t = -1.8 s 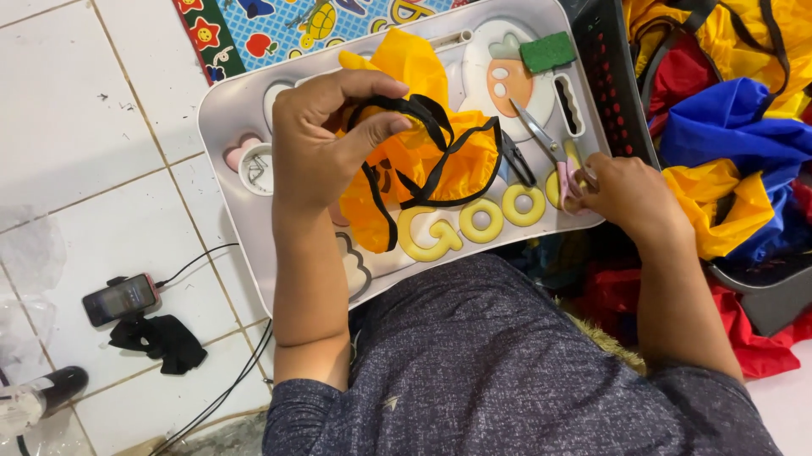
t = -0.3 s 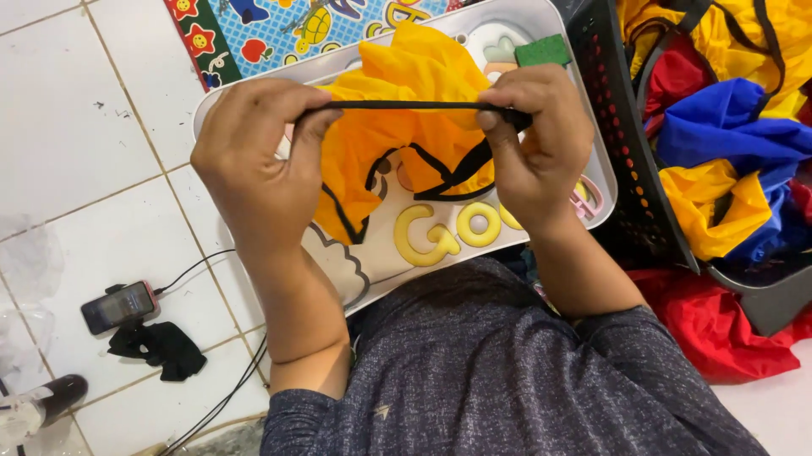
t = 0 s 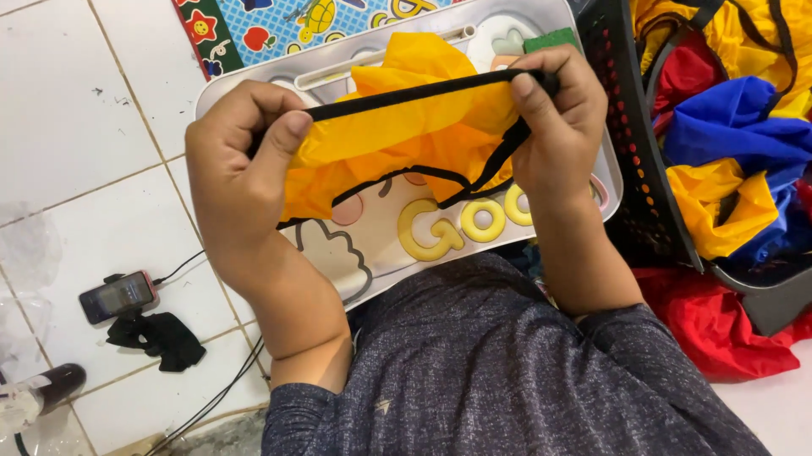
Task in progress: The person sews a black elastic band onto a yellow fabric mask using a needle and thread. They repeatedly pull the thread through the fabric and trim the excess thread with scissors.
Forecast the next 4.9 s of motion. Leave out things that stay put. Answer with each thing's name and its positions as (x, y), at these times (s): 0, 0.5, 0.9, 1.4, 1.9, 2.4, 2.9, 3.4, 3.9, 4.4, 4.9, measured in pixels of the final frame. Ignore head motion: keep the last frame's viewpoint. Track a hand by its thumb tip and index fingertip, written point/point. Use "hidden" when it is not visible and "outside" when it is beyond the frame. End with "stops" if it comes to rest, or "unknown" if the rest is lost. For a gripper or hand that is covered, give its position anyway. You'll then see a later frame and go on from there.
yellow fabric mask with black elastic trim: (400, 127) (397, 134) (415, 135) (414, 139) (410, 143) (420, 144) (409, 147) (410, 151) (404, 152) (401, 153) (417, 158)
left hand: (308, 117)/(307, 120) (367, 144)/(360, 128) (385, 135)/(375, 124) (321, 115)/(314, 132) (310, 123)/(284, 105) (373, 139)/(358, 112) (335, 115)/(328, 130) (345, 100)/(330, 89) (274, 117)/(288, 132) (332, 124)/(327, 125) (392, 136)/(384, 117)
right hand: (520, 80)/(520, 75) (414, 160)/(431, 103) (452, 126)/(457, 123) (512, 114)/(529, 128) (503, 102)/(496, 100) (458, 125)/(468, 94) (462, 119)/(478, 131) (476, 102)/(484, 99) (507, 101)/(499, 101) (459, 119)/(455, 118) (443, 108)/(452, 111)

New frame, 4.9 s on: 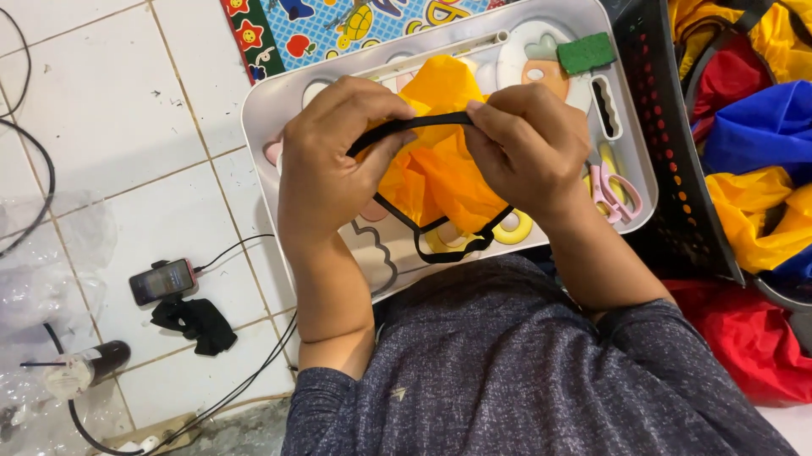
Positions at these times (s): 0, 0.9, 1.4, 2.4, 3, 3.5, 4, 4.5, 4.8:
yellow fabric mask with black elastic trim: (439, 156) (419, 134) (421, 130) (427, 127) (419, 122) (410, 122) (420, 125) (432, 119) (437, 142)
left hand: (416, 134)/(408, 115) (343, 98)/(330, 86) (343, 115)/(328, 122) (422, 159)/(413, 136) (342, 118)/(326, 122) (377, 121)/(368, 118) (352, 114)/(356, 151) (389, 135)/(370, 126) (380, 145)/(374, 125)
right hand: (466, 109)/(474, 111) (488, 121)/(489, 115) (554, 86)/(551, 89) (492, 98)/(497, 106) (531, 100)/(535, 107) (436, 144)/(459, 101) (523, 106)/(512, 119) (533, 88)/(521, 79) (525, 86)/(519, 94)

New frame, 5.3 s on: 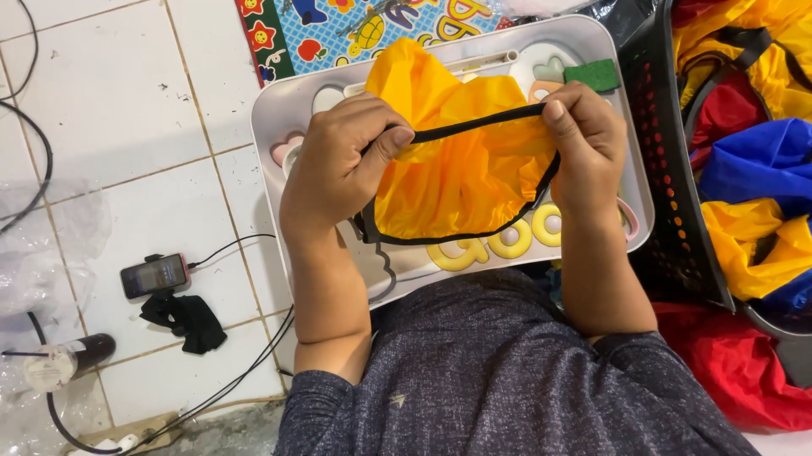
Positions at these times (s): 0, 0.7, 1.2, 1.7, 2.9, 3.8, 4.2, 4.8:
yellow fabric mask with black elastic trim: (454, 152) (440, 152) (431, 157) stops
left hand: (417, 135)/(407, 144) (414, 159)/(441, 142) (439, 157)/(438, 142) (445, 148)/(436, 152) (462, 165)/(435, 155) (445, 159)/(440, 152) (449, 155)/(441, 147) (452, 157)/(440, 154)
right hand: (550, 106)/(544, 118) (459, 148)/(463, 138) (455, 167)/(464, 141) (473, 146)/(473, 142) (472, 158)/(471, 149) (462, 155)/(463, 139) (462, 139)/(469, 146) (466, 154)/(473, 146)

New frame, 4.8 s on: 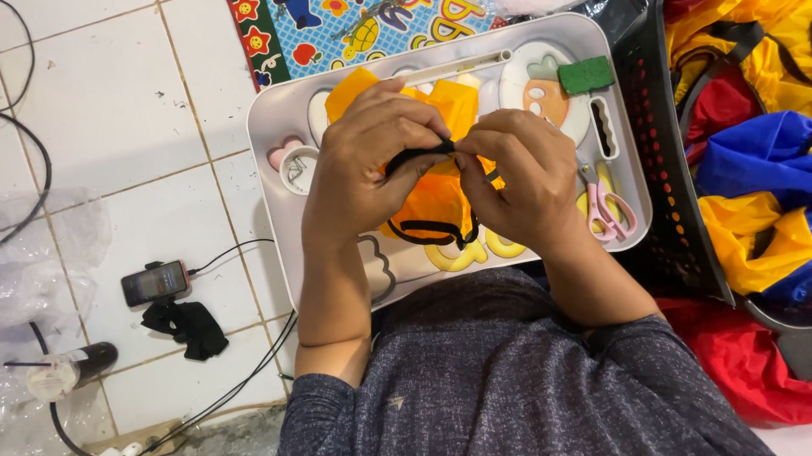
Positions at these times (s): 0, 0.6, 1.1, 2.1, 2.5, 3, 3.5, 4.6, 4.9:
pink-handled scissors: (591, 184) (580, 180) (576, 178) (515, 197) (496, 197) (493, 199) (505, 190) (495, 201) (495, 199)
left hand: (445, 158)/(433, 155) (448, 158)/(444, 155) (412, 153)/(390, 140) (424, 148)/(413, 144) (417, 151)/(409, 146) (422, 158)/(412, 151) (421, 159)/(414, 157) (417, 168)/(412, 161) (419, 170)/(413, 161)
right hand: (459, 154)/(466, 147) (530, 137)/(528, 137) (590, 220)/(610, 214) (520, 251)/(524, 219) (508, 245)/(512, 210) (519, 240)/(513, 212) (514, 235)/(518, 207) (515, 237)/(513, 215) (522, 228)/(517, 216)

